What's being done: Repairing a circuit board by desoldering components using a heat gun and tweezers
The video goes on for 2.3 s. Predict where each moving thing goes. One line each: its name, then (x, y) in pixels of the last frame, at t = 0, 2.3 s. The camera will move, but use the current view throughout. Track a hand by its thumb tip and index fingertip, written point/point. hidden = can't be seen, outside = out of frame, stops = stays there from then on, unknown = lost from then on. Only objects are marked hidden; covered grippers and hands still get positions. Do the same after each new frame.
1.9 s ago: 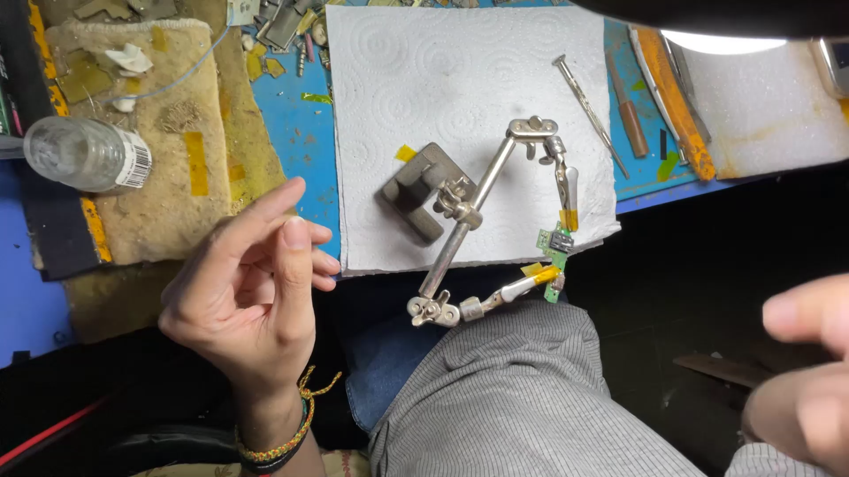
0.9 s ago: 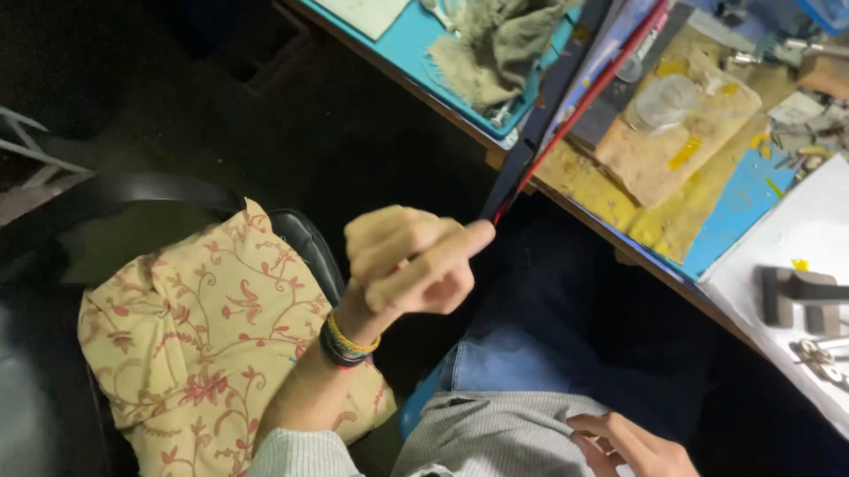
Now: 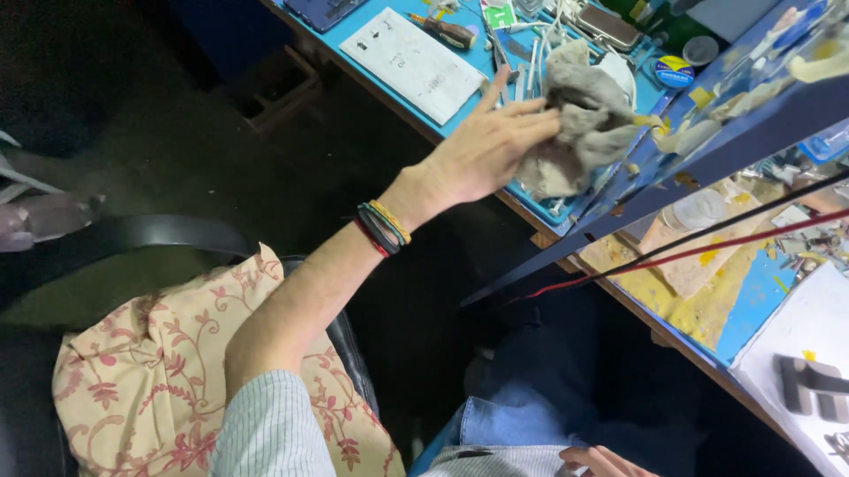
grey cloth rag: (578, 122) (573, 186)
left hand: (524, 156)/(565, 127) (563, 40)/(538, 52)
right hand: (567, 456)/(554, 466) outside

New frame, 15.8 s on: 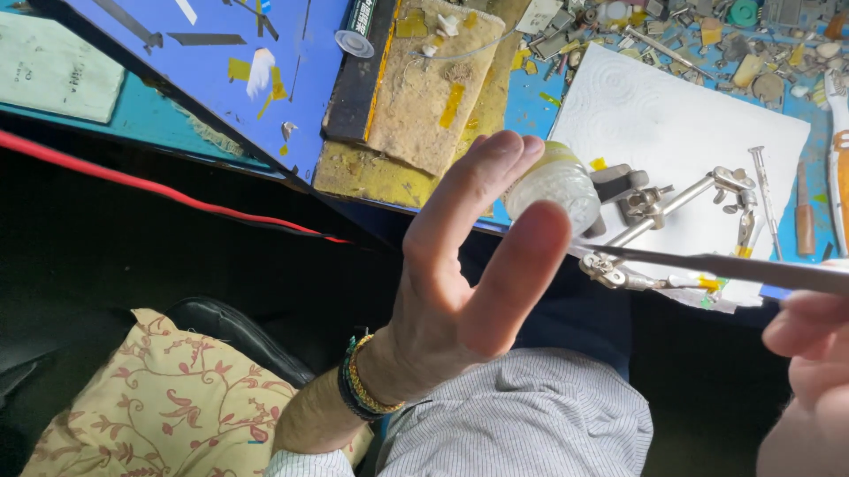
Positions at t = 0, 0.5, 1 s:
small clear bottle with barcode label: (552, 192) (482, 156) (444, 118)
steel scalpel: (743, 269) (766, 331) (787, 387)
left hand: (554, 238)/(521, 166) (495, 167)/(437, 88) (466, 122)/(406, 60)

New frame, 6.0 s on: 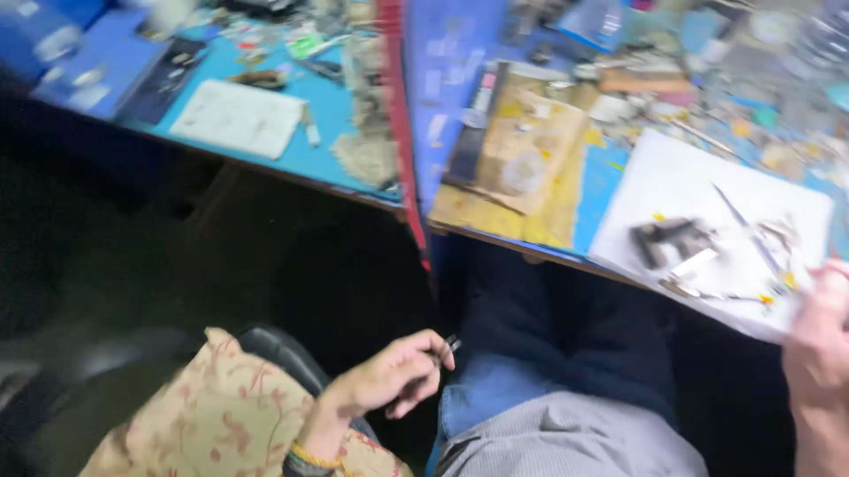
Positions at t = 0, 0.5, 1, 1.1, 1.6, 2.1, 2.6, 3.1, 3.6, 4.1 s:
steel scalpel: (756, 241) (731, 242) stops
left hand: (435, 363)/(447, 367) (541, 397)/(523, 407) (588, 403)/(570, 411) (592, 404)/(573, 413) (601, 403)/(582, 409) (582, 399)/(565, 401) (557, 394)/(541, 393) (576, 397)/(557, 407) (586, 400)/(565, 409) (572, 398)/(555, 406)
right hand: (837, 270)/(808, 267) outside outside outside outside outside outside outside outside outside

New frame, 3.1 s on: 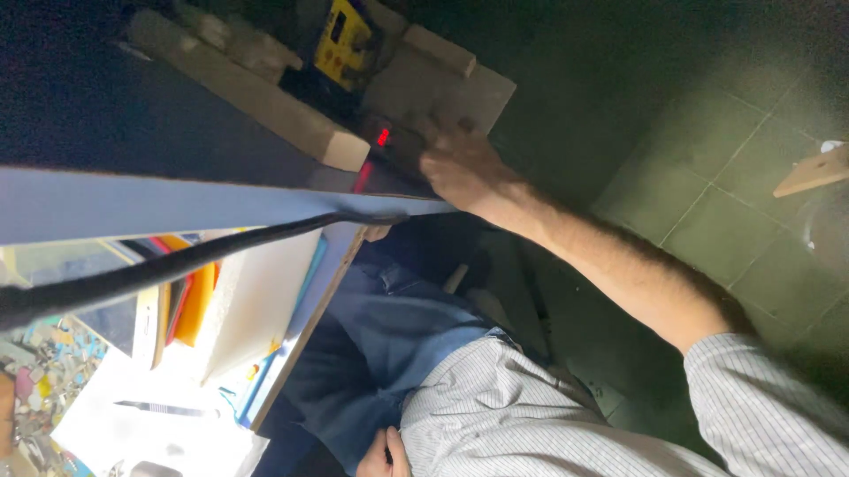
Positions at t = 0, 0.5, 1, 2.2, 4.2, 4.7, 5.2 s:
left hand: (391, 430)/(400, 442) (391, 429)/(399, 443) (392, 430)/(401, 438) (392, 429)/(402, 436) (377, 441)/(377, 453) unknown
right hand: (436, 168)/(435, 163) (434, 171)/(425, 170) (435, 168)/(435, 162) (437, 170)/(413, 150) outside (438, 160)/(444, 154) (432, 167)/(422, 161)

